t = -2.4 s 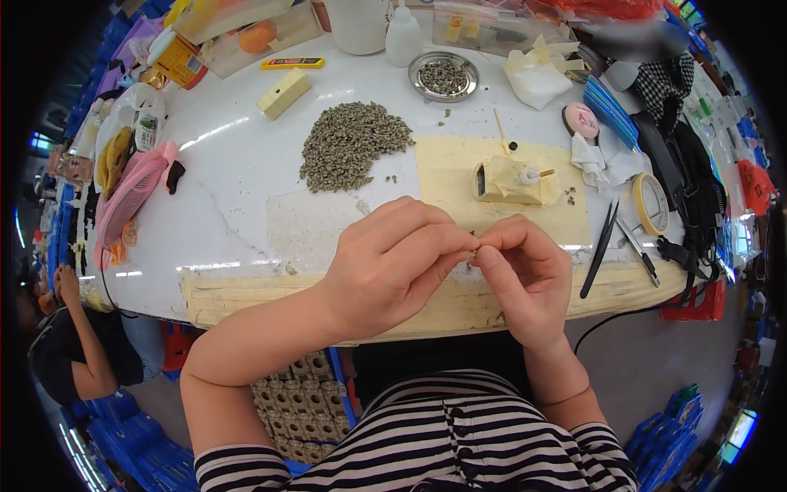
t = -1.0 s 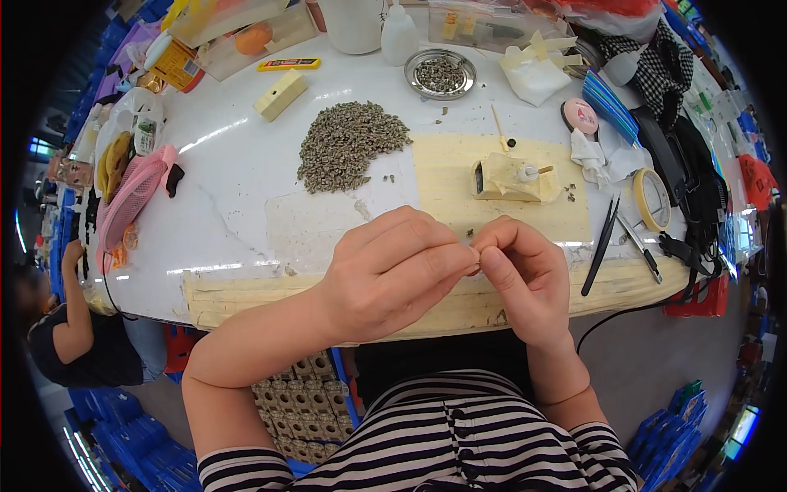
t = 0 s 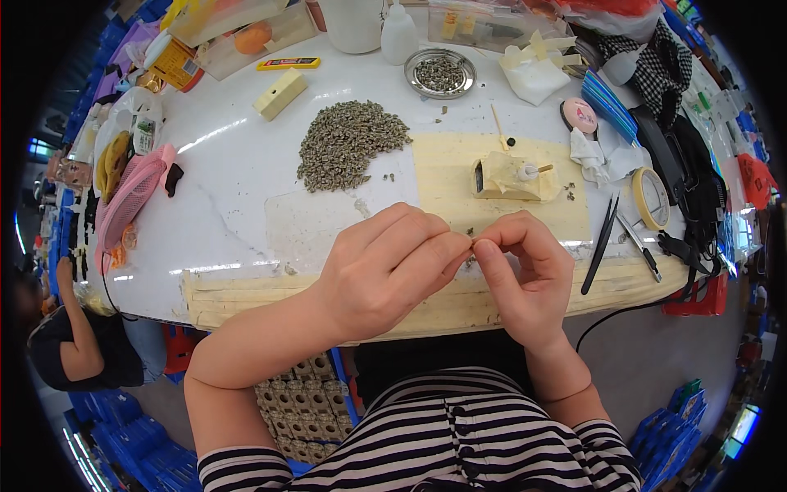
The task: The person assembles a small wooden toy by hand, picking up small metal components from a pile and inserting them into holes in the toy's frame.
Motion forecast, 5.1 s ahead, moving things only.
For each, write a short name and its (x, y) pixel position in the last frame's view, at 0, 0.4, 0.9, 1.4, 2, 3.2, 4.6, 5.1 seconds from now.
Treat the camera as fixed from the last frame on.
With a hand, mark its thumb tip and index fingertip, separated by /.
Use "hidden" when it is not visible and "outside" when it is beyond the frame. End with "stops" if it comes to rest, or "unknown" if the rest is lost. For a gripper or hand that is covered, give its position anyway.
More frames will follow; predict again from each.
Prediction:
right hand: (473, 247)/(481, 247) (475, 245)/(477, 247) (479, 247)/(474, 250) (467, 252)/(473, 245) (477, 249)/(477, 252) (473, 250)/(480, 250) (468, 260)/(467, 231) (479, 258)/(474, 231)

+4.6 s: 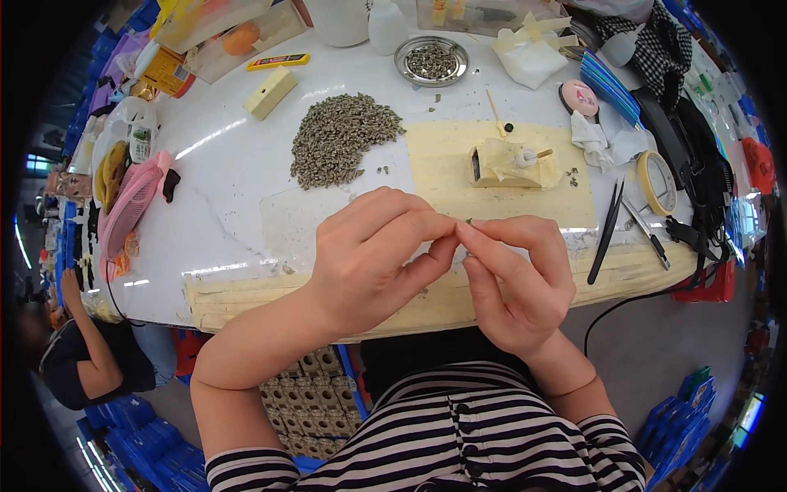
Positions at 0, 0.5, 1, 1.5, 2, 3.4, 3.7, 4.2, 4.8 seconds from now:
small metal component: hidden (465, 228) (473, 242) (466, 236) (475, 242) (482, 243) (476, 239) (470, 233) (479, 241)
left hand: (444, 234)/(448, 223) (443, 232)/(450, 220) (446, 249)/(461, 234) (445, 242)/(453, 230) (452, 248)/(461, 236) (457, 254)/(463, 242) (453, 250)/(458, 238) (447, 244)/(450, 235) (455, 248)/(461, 236)
right hand: (467, 253)/(464, 223) (479, 251)/(472, 222) (471, 255)/(470, 237) (470, 253)/(473, 232) (475, 252)/(474, 229) (479, 254)/(486, 241) (476, 254)/(483, 238) (473, 255)/(472, 230) (477, 254)/(476, 231)

